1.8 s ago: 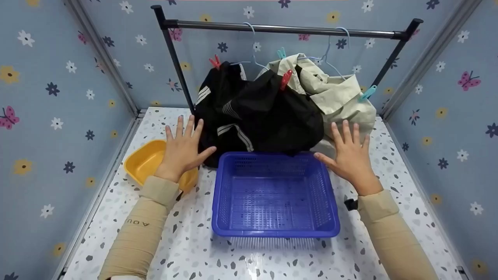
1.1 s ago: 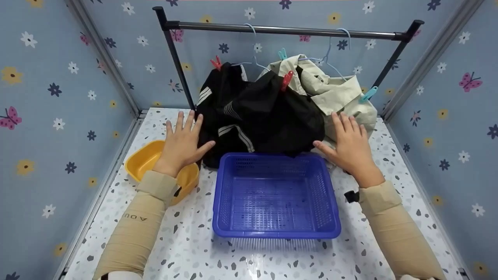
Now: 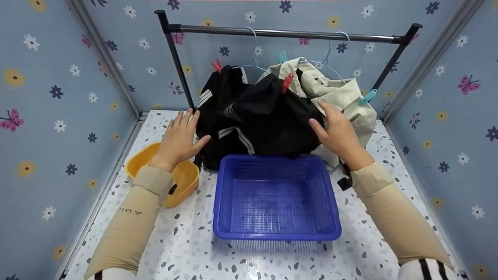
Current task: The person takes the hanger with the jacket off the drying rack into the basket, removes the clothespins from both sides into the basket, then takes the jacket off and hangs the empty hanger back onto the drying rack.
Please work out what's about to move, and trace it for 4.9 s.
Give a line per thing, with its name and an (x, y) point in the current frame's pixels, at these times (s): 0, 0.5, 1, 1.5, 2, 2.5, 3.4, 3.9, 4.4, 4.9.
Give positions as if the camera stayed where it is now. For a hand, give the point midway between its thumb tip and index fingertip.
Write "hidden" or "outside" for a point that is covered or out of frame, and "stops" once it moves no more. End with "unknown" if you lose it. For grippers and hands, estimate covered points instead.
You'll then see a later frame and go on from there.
light blue hanger: (256, 64) (256, 64) (256, 64) (258, 64) (260, 63) (261, 64) (260, 62) (260, 59) (261, 48) (261, 49)
red clothespin: (217, 66) (217, 66) (217, 66) (217, 66) (210, 72) (208, 77) (205, 80) (204, 75) (204, 64) (201, 66)
red clothespin: (286, 83) (286, 83) (286, 83) (292, 80) (295, 79) (297, 76) (299, 74) (300, 70) (302, 61) (304, 61)
left hand: (198, 121) (199, 119) (199, 115) (200, 107) (200, 95) (196, 85) (197, 86) (194, 80) (193, 70) (190, 72)
right hand: (309, 106) (304, 101) (304, 100) (307, 98) (311, 96) (314, 94) (316, 90) (315, 87) (318, 79) (320, 80)

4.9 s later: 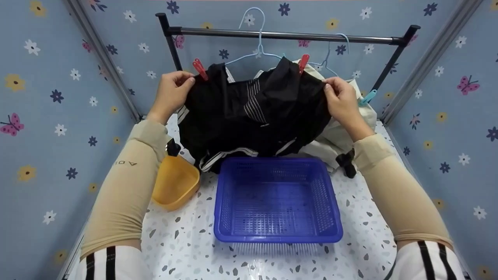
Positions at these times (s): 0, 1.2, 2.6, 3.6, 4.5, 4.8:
black jacket with white stripes: (257, 114) (265, 132) (269, 165) (269, 172) stops
light blue hanger: (260, 51) (275, 80) (281, 142) (281, 157) stops
red clothespin: (201, 69) (211, 100) (225, 155) (227, 171) stops
red clothespin: (303, 64) (320, 91) (319, 151) (319, 166) stops
left hand: (190, 75) (200, 105) (215, 161) (218, 176) (220, 171) (222, 167)
right hand: (319, 82) (336, 110) (333, 166) (323, 177) (314, 175) (313, 178)

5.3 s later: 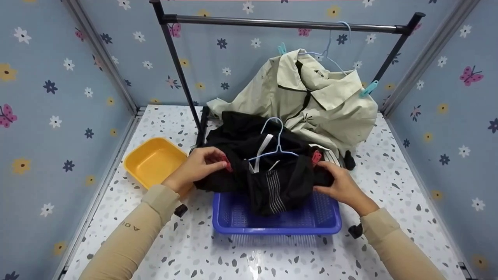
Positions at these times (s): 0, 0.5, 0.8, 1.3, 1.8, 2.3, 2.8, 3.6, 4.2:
red clothespin: (227, 164) (227, 164) (227, 164) (225, 158) (216, 149) (203, 143) (182, 147) (164, 157) (169, 165)
left hand: (222, 159) (222, 158) (222, 157) (218, 150) (209, 142) (196, 138) (178, 143) (164, 156) (169, 165)

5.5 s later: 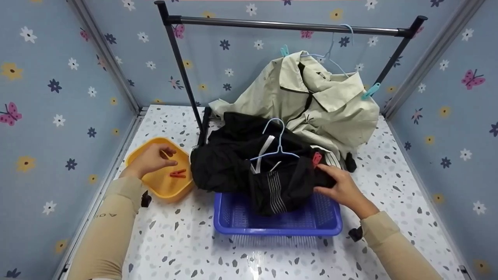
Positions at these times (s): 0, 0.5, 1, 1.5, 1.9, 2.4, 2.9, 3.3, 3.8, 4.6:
left hand: (172, 156) (178, 152) (193, 155) (210, 155) (224, 154) (248, 149) (271, 144) (288, 144) (304, 146) (314, 153)

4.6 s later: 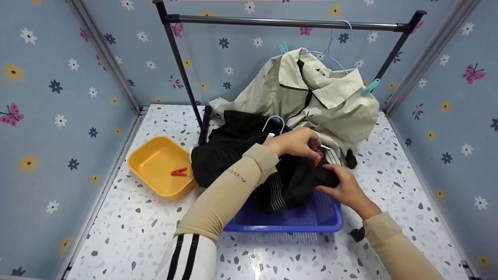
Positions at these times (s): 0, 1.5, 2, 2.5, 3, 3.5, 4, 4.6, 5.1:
red clothespin: (318, 158) (318, 160) (319, 161) (319, 160) (321, 161) (325, 155) (323, 153) (315, 146) (300, 141)
left hand: (314, 149) (317, 155) (318, 155) (318, 153) (321, 154) (324, 144) (323, 146) (314, 143) (299, 137)

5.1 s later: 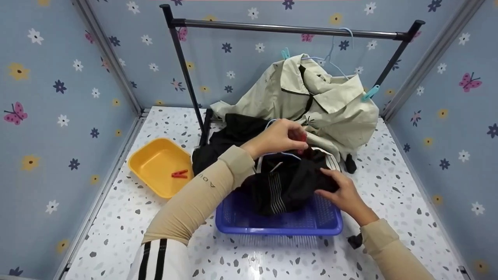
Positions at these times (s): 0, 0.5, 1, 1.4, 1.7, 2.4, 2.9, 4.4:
red clothespin: (301, 145) (278, 135) (254, 133) (240, 133) (231, 134) (209, 138) (190, 141) (174, 165)
left hand: (301, 140) (276, 130) (253, 127) (239, 126) (230, 127) (206, 130) (189, 134) (175, 165)

